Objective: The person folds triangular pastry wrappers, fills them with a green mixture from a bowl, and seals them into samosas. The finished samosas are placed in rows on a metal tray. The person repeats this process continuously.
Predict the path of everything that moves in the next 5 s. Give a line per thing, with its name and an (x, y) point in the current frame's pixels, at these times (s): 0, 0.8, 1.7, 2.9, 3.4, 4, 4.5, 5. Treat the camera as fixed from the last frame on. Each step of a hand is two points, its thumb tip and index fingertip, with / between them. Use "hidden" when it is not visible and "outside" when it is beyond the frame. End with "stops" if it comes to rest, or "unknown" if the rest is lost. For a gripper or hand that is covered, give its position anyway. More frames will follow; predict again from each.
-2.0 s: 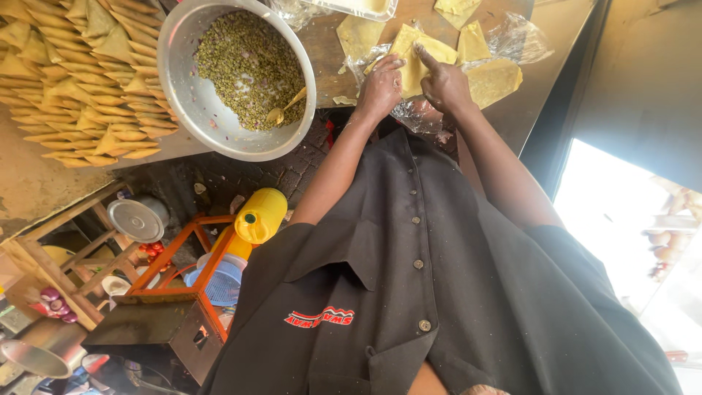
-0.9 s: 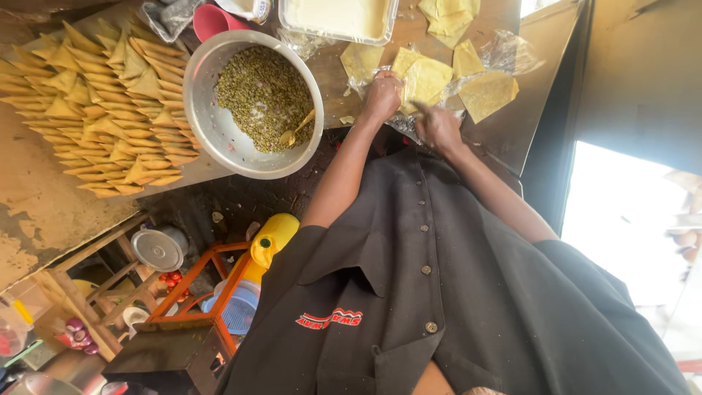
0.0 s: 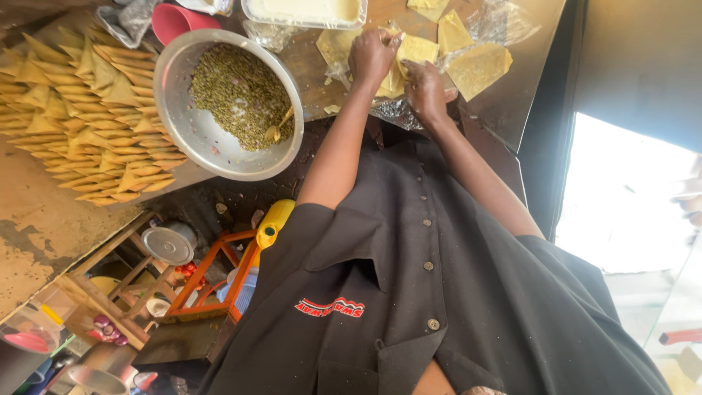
yellow pastry wrapper: (408, 57) (396, 62) (392, 67) (390, 69) (388, 70) (386, 71) (389, 68) (393, 69)
left hand: (396, 40)/(389, 41) (361, 87)/(364, 83) (381, 93)/(384, 91) (382, 96)/(386, 94) (384, 96)/(388, 94) (384, 87)/(387, 85) (385, 80)/(387, 73) (388, 51)/(385, 46)
right hand: (409, 84)/(405, 63) (426, 17)/(429, 1) (397, 36)/(390, 24) (391, 26)/(384, 26) unknown

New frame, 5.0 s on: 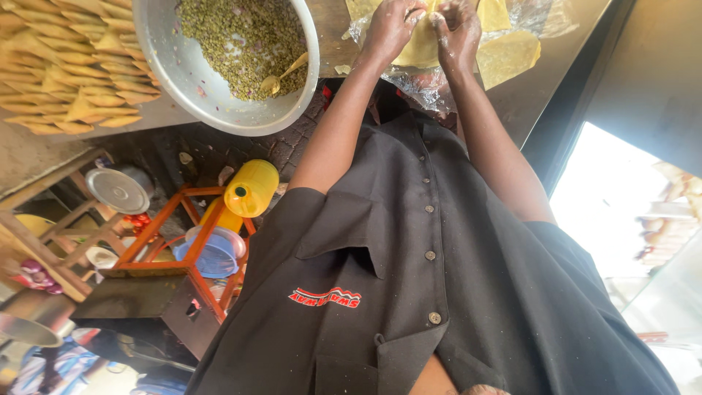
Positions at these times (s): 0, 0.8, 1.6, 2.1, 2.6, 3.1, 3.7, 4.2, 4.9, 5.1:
yellow pastry wrapper: (422, 35) (418, 43) (415, 43) (437, 32) (444, 49) (456, 96) (430, 66) (423, 71) (426, 24) (426, 21)
left hand: (421, 13)/(418, 5) (422, 11)/(411, 2) (419, 12)/(413, 4) outside outside (402, 1)/outside (414, 28)/(442, 45) (397, 51)/(402, 37) (409, 54)/(421, 34) (410, 55)/(425, 35)
right hand: (438, 17)/(440, 9) (437, 17)/(436, 10) (433, 14)/(432, 13) (449, 51)/(448, 54) (459, 96)/(459, 98) (469, 118)/(471, 117) (431, 109)/(439, 95) (443, 76)/(450, 69) (442, 46)/(430, 16) (445, 43)/(428, 11)

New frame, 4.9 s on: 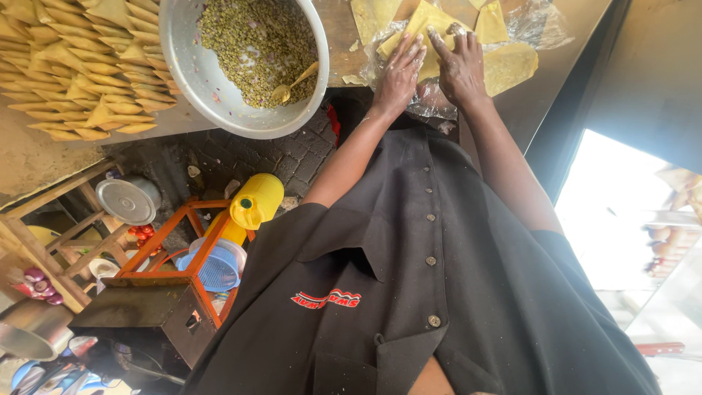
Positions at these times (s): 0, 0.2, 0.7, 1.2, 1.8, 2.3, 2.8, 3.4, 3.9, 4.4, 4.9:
yellow pastry wrapper: (430, 38) (429, 35) (438, 35) (437, 38) (434, 36) (441, 36) (432, 38) (438, 41) (427, 41) (421, 40) (421, 68)
left hand: (414, 66)/(425, 48) (415, 68)/(429, 48) (420, 69)/(427, 48) (419, 65)/(426, 57) (406, 63)/(414, 58) (402, 58)/(409, 64) (406, 57)/(413, 53) (428, 20)/(421, 23) (400, 29)/(402, 19) (395, 59)/(399, 53) (407, 66)/(417, 65)

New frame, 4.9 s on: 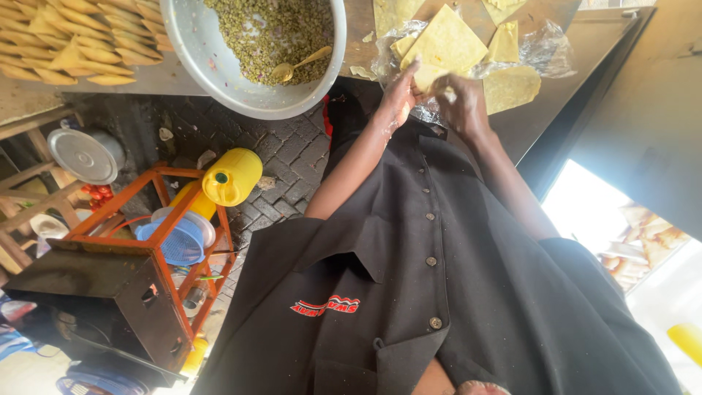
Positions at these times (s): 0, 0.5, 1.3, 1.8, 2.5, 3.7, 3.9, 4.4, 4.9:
yellow pastry wrapper: (432, 72) (442, 79) (445, 40) (448, 41) (454, 46) (453, 50) (451, 45) (453, 51) (449, 44)
left hand: (417, 67)/(427, 68) (424, 69)/(424, 56) (426, 68)/(435, 53) (424, 70)/(432, 56) (426, 71)/(432, 59) (416, 54)/(425, 48) (414, 60)/(425, 49) (441, 44)/(454, 29) (445, 22)/(441, 18)
right hand: (439, 92)/(439, 83) (457, 89)/(461, 80) (462, 57)/(453, 30) (475, 34)/(466, 7) (480, 18)/(465, 6) (438, 100)/(433, 72) (448, 75)/(452, 32) (466, 57)/(479, 50) (436, 50)/(438, 48)

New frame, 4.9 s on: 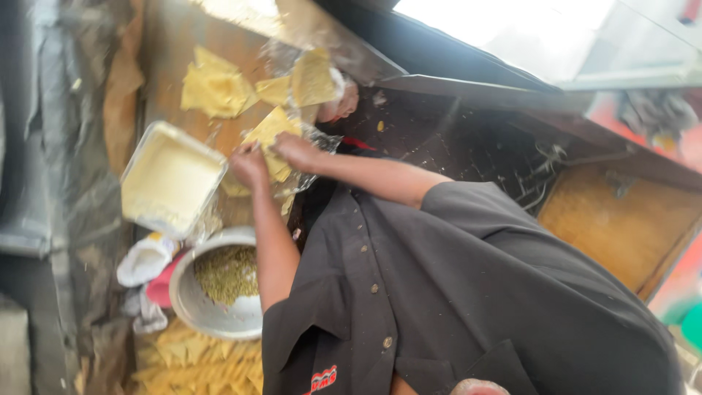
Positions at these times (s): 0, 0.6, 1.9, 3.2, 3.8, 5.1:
yellow pastry wrapper: (272, 140) (272, 141) (247, 187) (244, 322) (218, 378) (247, 384)
left hand: (256, 144)/(253, 147) (265, 156)/(254, 146) (234, 198)/(225, 175) (259, 322)/(242, 312) (230, 362)/(218, 366) (254, 370)/(238, 381)
right hand: (274, 154)/(274, 150) (296, 154)/(285, 137) (263, 186)/(254, 176) (245, 320)/(233, 321) (248, 287)/(239, 295) (273, 255)/(269, 262)

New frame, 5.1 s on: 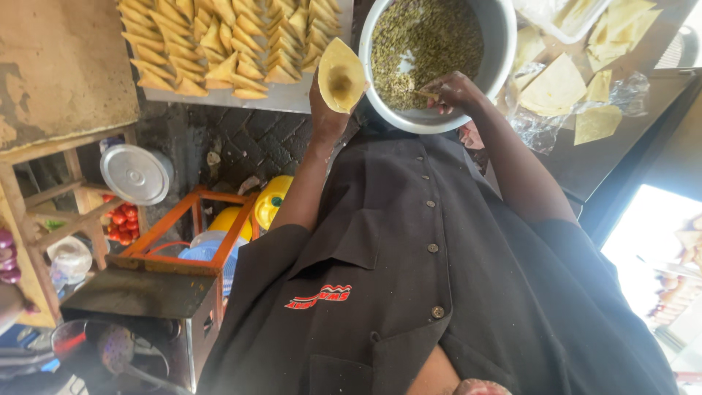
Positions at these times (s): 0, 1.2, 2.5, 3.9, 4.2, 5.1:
yellow pastry wrapper: (341, 77) (423, 39) (510, 11) (649, 145) (626, 117) (497, 52)
gold spoon: (422, 93) (481, 78) hidden hidden hidden hidden
left hand: (368, 87)/(346, 63) (432, 66)/(433, 37) (510, 50)/(516, 16) (626, 148)/(648, 133) (607, 124)/(628, 105) (477, 85)/(491, 69)
right hand: (442, 94)/(425, 88) (491, 120)/(492, 92) (492, 74)/(502, 53) (652, 154)/(661, 145) (635, 125)/(647, 115) (502, 77)/(510, 58)

